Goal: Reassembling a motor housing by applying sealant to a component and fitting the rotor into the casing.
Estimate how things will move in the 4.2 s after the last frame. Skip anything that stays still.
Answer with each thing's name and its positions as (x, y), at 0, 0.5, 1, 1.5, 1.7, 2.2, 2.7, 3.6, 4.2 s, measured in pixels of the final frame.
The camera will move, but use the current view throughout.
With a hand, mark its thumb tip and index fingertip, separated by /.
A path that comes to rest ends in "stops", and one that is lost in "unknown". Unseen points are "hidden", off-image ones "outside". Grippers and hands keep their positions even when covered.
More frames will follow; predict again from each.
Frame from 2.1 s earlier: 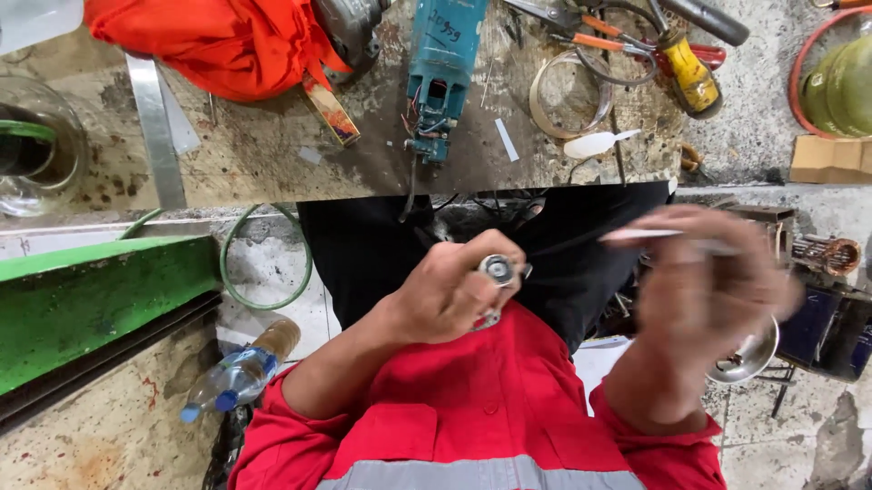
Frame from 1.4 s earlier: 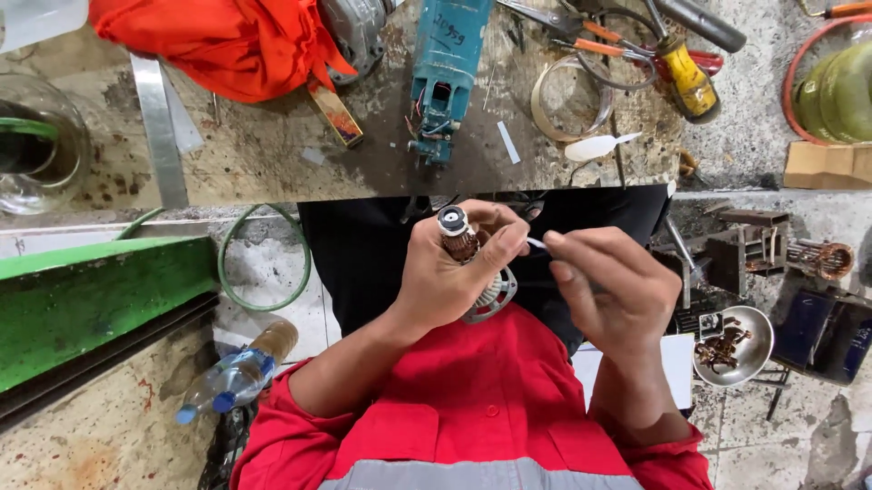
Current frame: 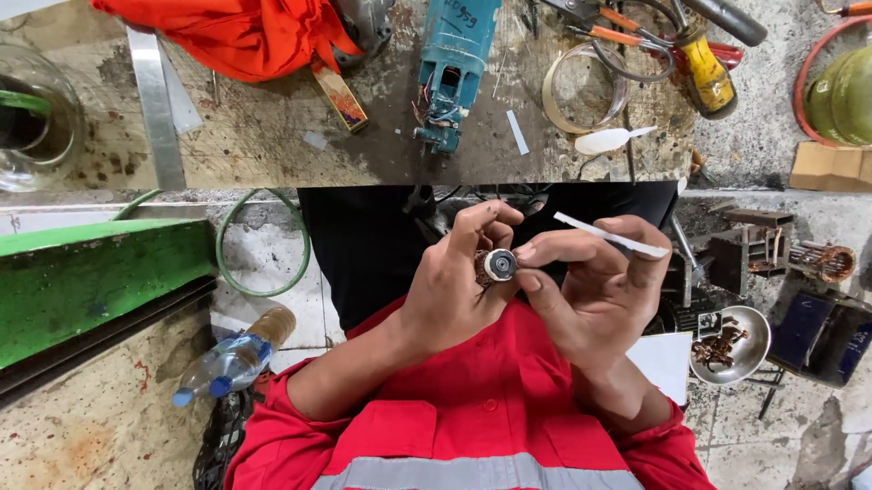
motor rotor with bearing and fan: (495, 269) (504, 276) (495, 281) (473, 274) (481, 276) (477, 261) (494, 286) (493, 300) (503, 283)
white paper strip: (610, 235) (618, 219) (621, 199) (682, 219) (628, 218) (623, 232) (637, 232) (575, 259) (558, 247)
beige masking tape scrap: hidden (528, 263) (533, 250) (580, 218) (532, 237) (525, 239) (584, 214) (516, 236) (512, 220)
beige masking tape scrap: hidden hidden hidden hidden hidden hidden (500, 247) (503, 272) (519, 262)
left hand: (524, 260)/(515, 212) (486, 270)/(512, 249) (463, 258)/(522, 230) (438, 247)/(475, 217) (492, 264)/(492, 220) (502, 222)/(500, 241) (468, 224)/(569, 210) (484, 236)/(579, 224) (511, 236)/(565, 206)
right hand: (522, 273)/(604, 225) (544, 260)/(614, 209) (564, 254)/(622, 196) (620, 242)/(675, 215) (558, 246)/(623, 217) (591, 299)/(631, 228) (557, 267)/(644, 221) (518, 278)/(581, 246) (545, 254)/(558, 237)

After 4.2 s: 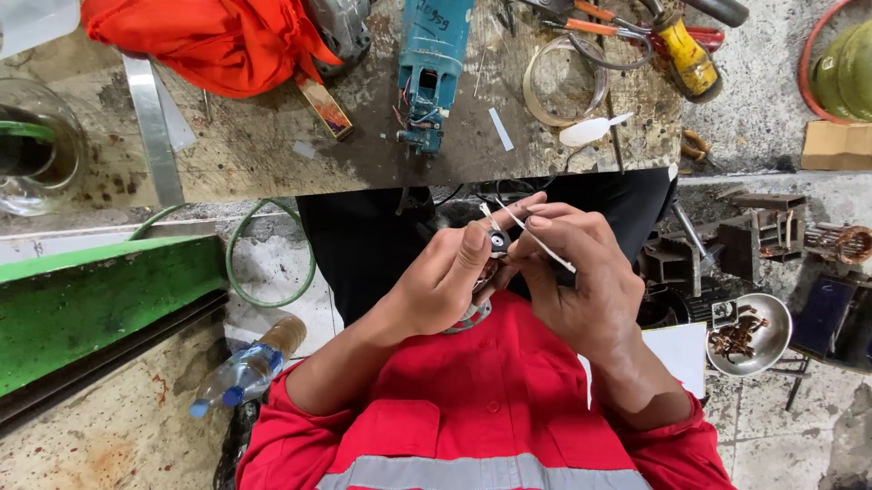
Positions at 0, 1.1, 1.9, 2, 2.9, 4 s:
motor rotor with bearing and fan: (482, 276) (506, 243) (497, 227) (500, 232) (512, 233) (509, 234)
white paper strip: (537, 238) (577, 218) (783, 133) (770, 128) (751, 119) (755, 130)
beige masking tape scrap: (488, 214) hidden (462, 190) (464, 191) (477, 197) (473, 192)
beige masking tape scrap: (499, 255) (523, 235) (676, 189) (685, 172) (722, 130) hidden
left hand: (483, 228)/(543, 197) (502, 222)/(537, 184) (522, 213)/(515, 171) (525, 215)/(518, 174) (540, 223)/(529, 182) (536, 224)/(527, 187)
right hand: (525, 245)/(535, 227) (537, 245)/(579, 203) (726, 195)/(778, 147) (727, 176)/(761, 137) (704, 154)/(752, 115) (684, 140)/(765, 129)

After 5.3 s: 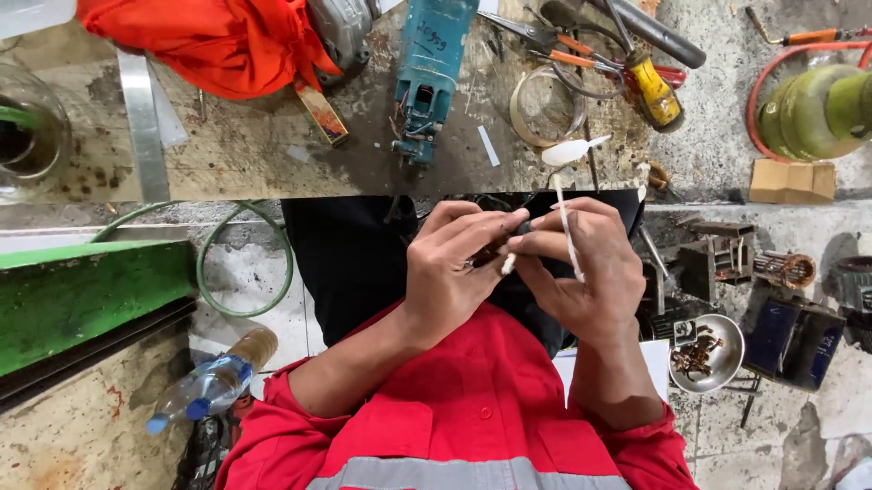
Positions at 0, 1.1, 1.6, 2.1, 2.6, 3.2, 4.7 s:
motor rotor with bearing and fan: (496, 245) (486, 254) (475, 267) (471, 268) (480, 277) (464, 260) (486, 241)
white paper strip: (568, 229) (609, 218) (560, 240) (548, 224) (580, 222) (522, 234) (510, 232)
beige masking tape scrap: (508, 264) (603, 160) stops
left hand: (516, 241)/(520, 212) (488, 211)/(501, 178) (528, 242)/(520, 234) (516, 236)/(510, 232) (525, 234)/(524, 216) (514, 227)/(504, 214) (509, 242)/(512, 179)
right hand: (513, 246)/(537, 227) (600, 249)/(605, 212) (531, 242)/(544, 236) (548, 259)/(554, 213) (585, 222)/(589, 208) (522, 237)/(522, 231) (516, 226)/(515, 212)

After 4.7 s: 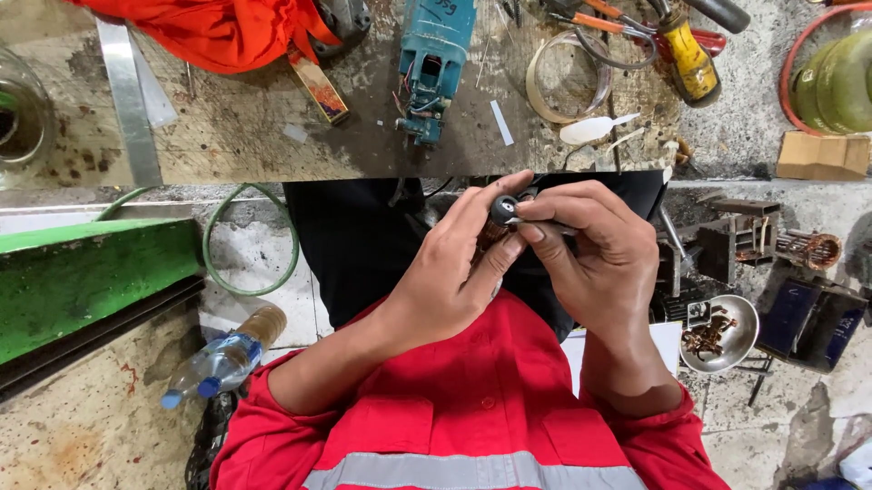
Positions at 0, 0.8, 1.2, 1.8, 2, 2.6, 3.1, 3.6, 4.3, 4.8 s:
motor rotor with bearing and fan: (496, 234) (486, 268) (485, 268) (488, 267) (487, 265) (485, 260) (487, 254) (501, 257) (510, 253) (515, 252)
white paper strip: (522, 223) (513, 211) (541, 238) (544, 221) (544, 230) (532, 229) (562, 200) (544, 233) (553, 235) (555, 233)
left hand: (521, 235)/(525, 165) (477, 211)/(489, 193) (488, 212)/(492, 195) (490, 197)/(492, 187) (488, 196)/(487, 188) (492, 191)/(488, 185) (494, 200)/(495, 187) (521, 245)/(496, 218) (527, 255)/(503, 222) (530, 246)/(510, 222)
right hand: (529, 217)/(528, 201) (523, 202)/(515, 192) (528, 201)/(503, 198) (525, 187)/(510, 189) (519, 193)/(505, 189) (519, 204)/(510, 180) (538, 198)/(521, 173) (539, 239)/(555, 225) (548, 232)/(562, 221) (551, 232)/(569, 224)

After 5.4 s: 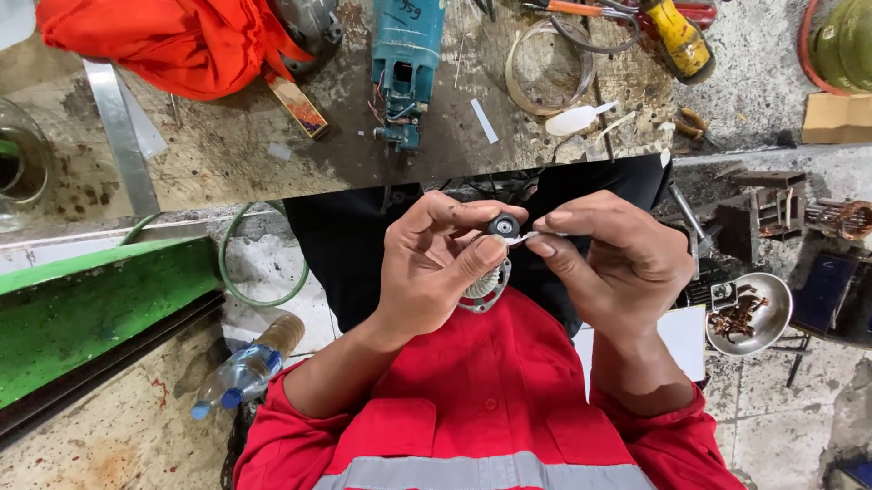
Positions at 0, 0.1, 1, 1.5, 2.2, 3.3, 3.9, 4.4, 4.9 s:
motor rotor with bearing and fan: (490, 259) (493, 261) (502, 268) (503, 264) (523, 264) (514, 257) (512, 262) (506, 262) (489, 249)
white paper strip: (522, 237) (535, 232) (517, 243) (517, 257) (532, 250) (526, 236) (524, 240) (511, 234) (496, 225)
left hand: (495, 250)/(484, 225) (495, 250)/(487, 225) (513, 292)/(497, 260) (521, 298)/(507, 272) (530, 276)/(491, 231) (524, 266)/(509, 237) (524, 274)/(507, 258) (511, 273)/(493, 245) (513, 263)/(478, 230)
right hand: (531, 236)/(556, 221) (536, 234)/(558, 217) (528, 265)/(527, 251) (519, 286)/(527, 256) (531, 283)/(540, 240) (528, 270)/(546, 243) (531, 271)/(545, 247) (515, 266)/(529, 252) (498, 256)/(510, 246)

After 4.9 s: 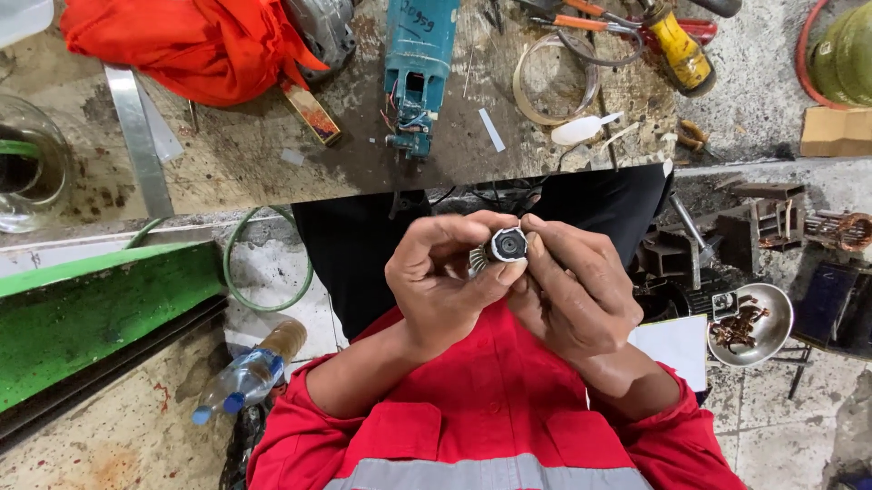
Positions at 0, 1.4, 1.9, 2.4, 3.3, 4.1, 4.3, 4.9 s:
motor rotor with bearing and fan: (500, 253) (472, 140) (449, 131) (463, 144) (475, 162) (481, 183) (482, 177) (464, 170)
white paper strip: (507, 230) (462, 102) (426, 88) (444, 101) (453, 124) (325, 87) (307, 89) (307, 89)
left hand: (523, 267)/(489, 235) (470, 143)/(436, 94) (436, 129)/(424, 93) (449, 140)/(436, 107) (461, 161)/(448, 125) (328, 100)/(318, 86) (434, 170)/(392, 124) (407, 138)/(423, 129)
right hand: (509, 260)/(520, 250) (472, 160)/(489, 120) (448, 148)/(458, 104) (462, 162)/(471, 116) (473, 179)/(489, 135) (470, 192)/(512, 135) (464, 184)/(485, 152) (459, 177)/(472, 151)

